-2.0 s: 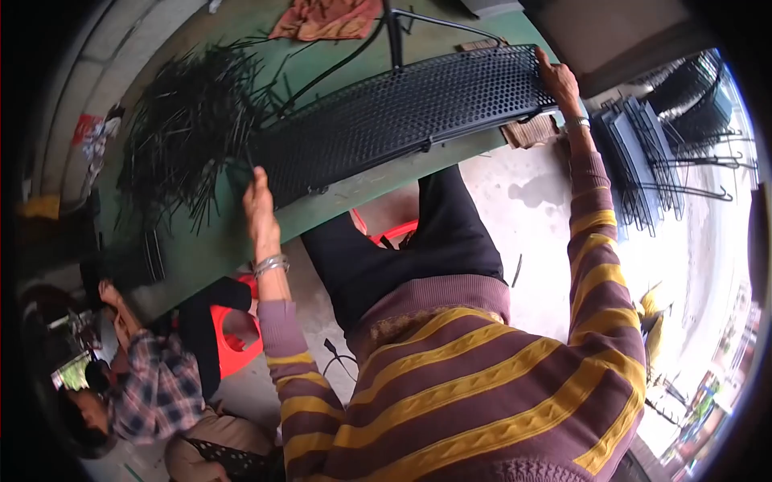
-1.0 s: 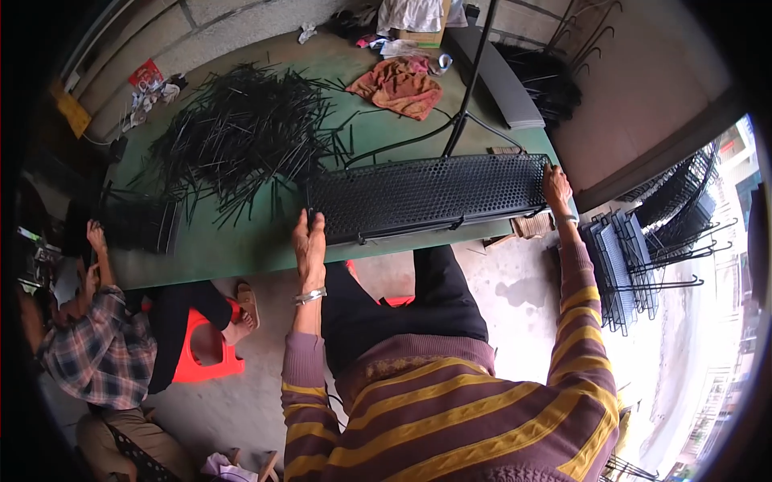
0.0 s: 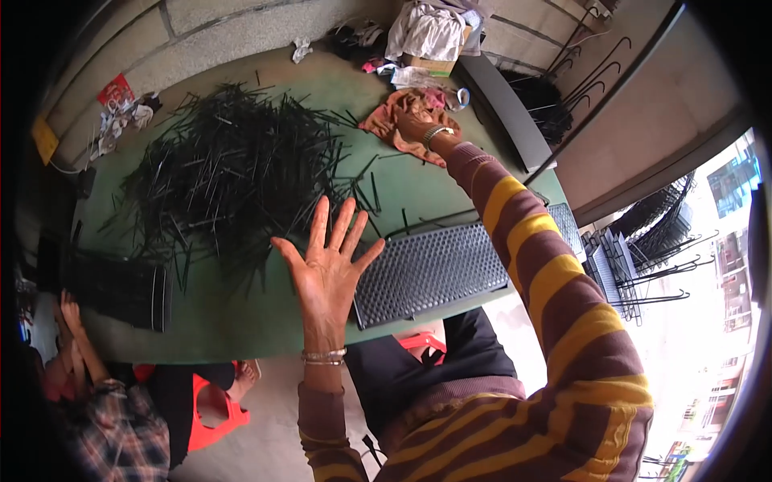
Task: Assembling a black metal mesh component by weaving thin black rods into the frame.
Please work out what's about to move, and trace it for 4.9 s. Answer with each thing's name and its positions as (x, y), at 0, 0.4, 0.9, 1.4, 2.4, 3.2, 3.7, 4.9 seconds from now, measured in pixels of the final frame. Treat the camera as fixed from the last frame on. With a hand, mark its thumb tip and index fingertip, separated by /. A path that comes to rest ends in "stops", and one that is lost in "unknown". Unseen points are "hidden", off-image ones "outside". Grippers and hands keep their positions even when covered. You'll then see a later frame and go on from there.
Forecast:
orange patterned rag: (404, 124) (417, 125) (381, 147) (432, 143) (401, 115) (414, 109) stops
left hand: (273, 235)/(333, 195) (331, 159)/(380, 153) (332, 118)/(376, 111) (411, 148)/(423, 141) (302, 238)/(305, 229) (322, 303)/(310, 293) (315, 282)/(304, 273) (291, 255)/(297, 252)
right hand: (399, 121)/(401, 118) (427, 115)/(433, 100) (368, 153)/(368, 135) (437, 100)/(428, 103) (409, 96)/(407, 84) (417, 154)/(414, 152) (309, 191)/(307, 196) (308, 216)/(304, 209)

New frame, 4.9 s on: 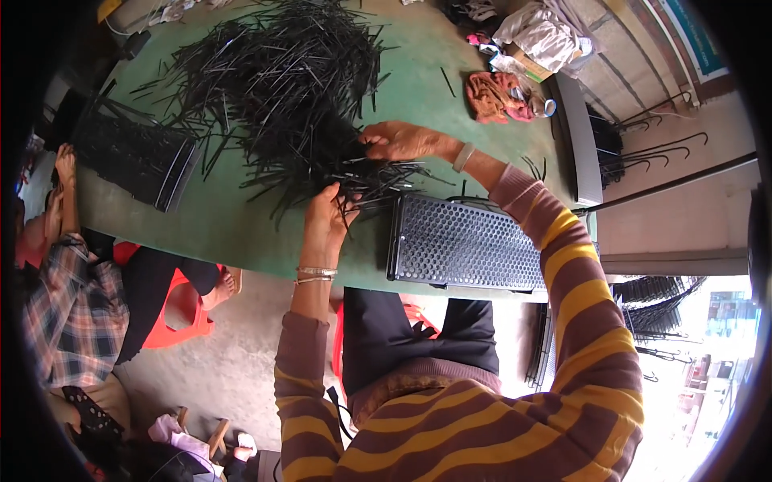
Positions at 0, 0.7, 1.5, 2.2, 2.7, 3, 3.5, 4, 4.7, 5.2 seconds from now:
bundle of thin black rods: (359, 178) (364, 167) (386, 151) (363, 132) (363, 125) (376, 105) (357, 115) (358, 113) (337, 142) (309, 149)
left hand: (335, 181)/(342, 180) (351, 165)/(359, 170) (363, 151)/(376, 157) (329, 108)/(376, 105) (344, 94)/(373, 101) (356, 71)/(379, 75) (320, 75)/(339, 89) (320, 82)/(335, 88) (339, 107)/(352, 110) (303, 124)/(300, 124)
right hand: (369, 150)/(366, 142) (350, 152)/(377, 143) (369, 132)/(384, 136) (361, 136)/(371, 124) (374, 149)/(362, 119) (384, 136)/(399, 74) (393, 140)/(395, 108) (414, 130)/(418, 122) (357, 120)/(370, 121) (323, 149)/(342, 99)

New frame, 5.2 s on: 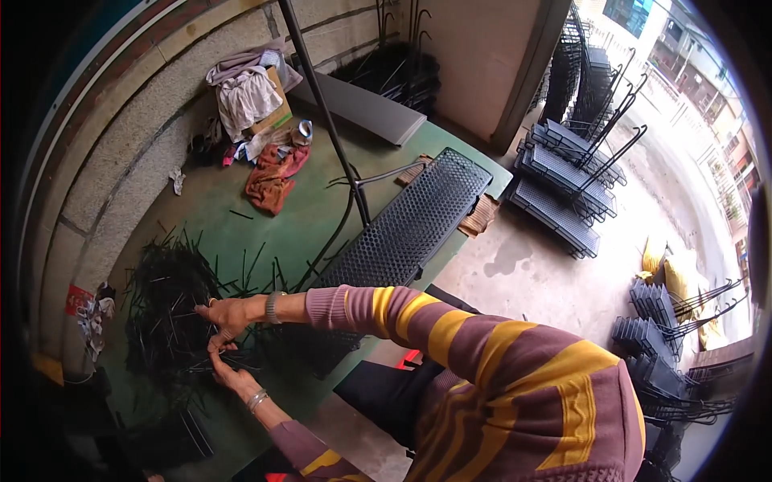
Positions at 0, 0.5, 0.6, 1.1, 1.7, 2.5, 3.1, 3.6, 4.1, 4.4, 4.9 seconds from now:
bundle of thin black rods: (227, 343) (221, 338) (243, 327) (257, 332) (256, 346) (236, 353) (262, 340) (252, 342) (258, 349) (270, 359) (274, 354)
left hand: (212, 334)/(214, 331) (243, 317)/(233, 315) (246, 319)/(234, 317) (264, 326)/(263, 332) (229, 337)/(235, 328) (246, 343)/(243, 344) (238, 329)/(242, 320) (238, 324)/(244, 322) (271, 331)/(258, 331) (274, 339)/(259, 340) (275, 343)/(269, 345)
right hand: (223, 344)/(206, 303) (217, 335)/(213, 307) (217, 333)/(216, 306) (188, 294)/(202, 308) (224, 342)/(229, 340) (280, 311)/(273, 303) (254, 301)/(260, 294) (246, 324)/(252, 325) (220, 343)/(230, 342) (243, 361)/(245, 355) (239, 339)/(236, 328)

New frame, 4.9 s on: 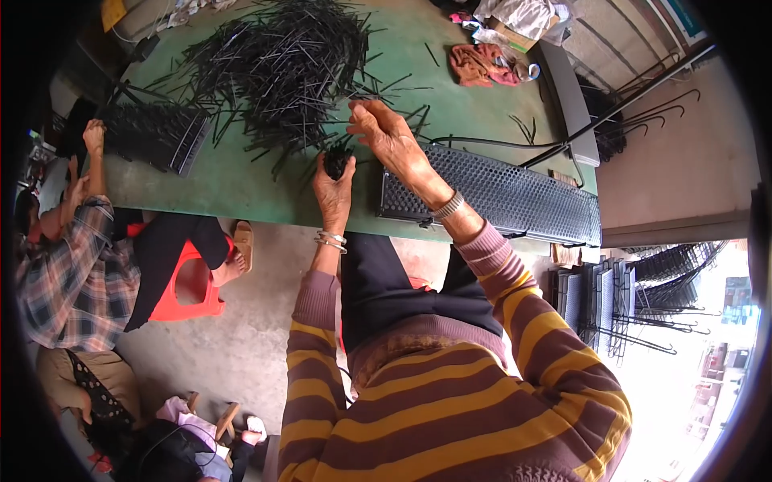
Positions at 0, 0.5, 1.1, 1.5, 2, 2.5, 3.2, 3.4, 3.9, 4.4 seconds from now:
bundle of thin black rods: (335, 161) (349, 168) (414, 218) (433, 231) (435, 228) (446, 227) stops
thin black rod: hidden hidden (468, 203) (467, 157) hidden hidden hidden hidden hidden hidden
thin black rod: hidden hidden hidden hidden hidden (458, 202) (457, 153) (451, 155) hidden hidden
thin black rod: hidden hidden hidden hidden hidden hidden hidden hidden (458, 192) (461, 154)
left hand: (348, 154)/(338, 152) (346, 138)/(347, 145) (419, 182)/(418, 191) (444, 209)/(444, 217) (447, 208)/(452, 219) (462, 214)/(461, 215) (451, 210)/(455, 216) (453, 208)/(456, 216) (461, 213)/(459, 214) (460, 209)/(460, 219)
right hand: (358, 112)/(353, 106) (373, 189)/(372, 172) (498, 195)/(490, 189) (484, 151)/(484, 151) (443, 148)/(446, 146) (464, 190)/(459, 191) (476, 144)/(475, 143) (461, 149)/(460, 146) (469, 186)/(465, 190) (478, 140)/(478, 137)

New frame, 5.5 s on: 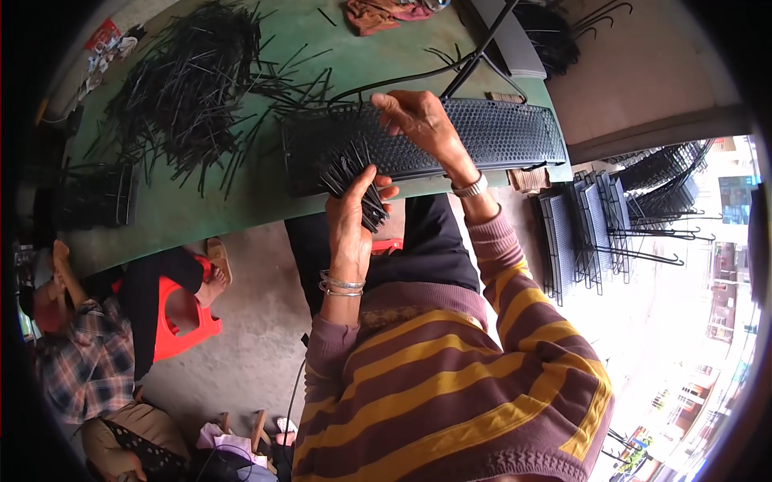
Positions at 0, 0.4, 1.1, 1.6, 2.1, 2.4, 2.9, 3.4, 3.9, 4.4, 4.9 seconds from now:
bundle of thin black rods: (359, 188) (359, 187) (360, 186) (363, 186) (368, 187) (373, 184) stops
thin black rod: hidden (384, 156) (359, 101) hidden hidden hidden hidden hidden hidden hidden hidden
thin black rod: hidden hidden hidden hidden hidden hidden hidden hidden hidden (388, 147) (413, 121)
left hand: (372, 166)/(373, 168) (370, 162)/(375, 164) (372, 163)/(380, 174) (375, 160)/(380, 163) (380, 164)/(387, 171) (384, 162)/(389, 160) (385, 163)/(390, 165) (394, 162)/(396, 165) (392, 161)/(394, 164) (392, 162)/(396, 163) (385, 157)/(392, 157)
right hand: (375, 102)/(379, 111) (393, 115)/(392, 115) (372, 107)/(376, 99) (403, 95)/(400, 95) (378, 109)/(384, 105) (393, 132)/(388, 132) (392, 99)/(392, 95) (399, 126)/(398, 129) (399, 96)/(399, 92) (395, 136)/(394, 140) (423, 104)/(421, 107)

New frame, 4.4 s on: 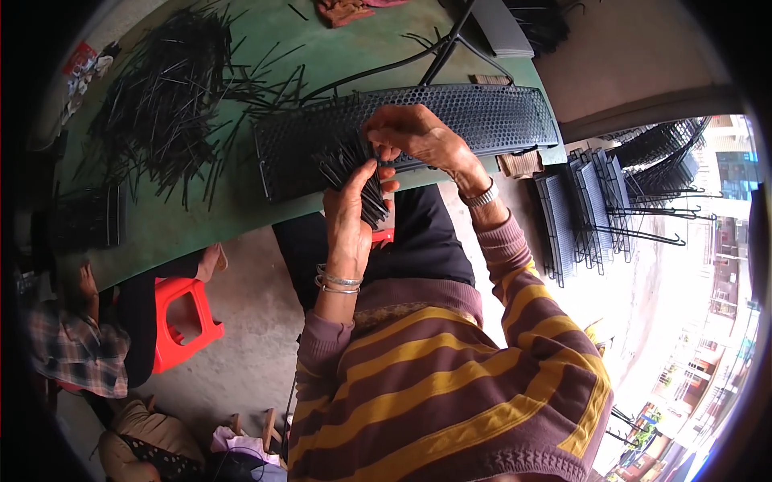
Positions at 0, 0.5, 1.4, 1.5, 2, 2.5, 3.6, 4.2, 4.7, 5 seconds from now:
bundle of thin black rods: (358, 182) (356, 180) (367, 183) (365, 183) (364, 183) (367, 186) (374, 185) stops
thin black rod: (365, 145) (389, 115) (372, 98) (368, 99) hidden hidden hidden hidden hidden hidden
thin black rod: hidden hidden hidden hidden hidden (375, 146) (393, 84) stops
left hand: (371, 160)/(376, 159) (364, 155)/(372, 154) (374, 161)/(384, 163) (374, 161)/(383, 166) (372, 161)/(379, 165) (381, 161)/(385, 161) (387, 162)/(392, 167) (387, 166)/(392, 173) stops
right hand: (372, 133)/(372, 135) (399, 97)/(397, 99) (381, 82)/(381, 78) (378, 85)/(377, 82) (381, 89)/(380, 85) (379, 137)/(379, 140) (407, 68)/(403, 67) (404, 75)/(400, 73) stops

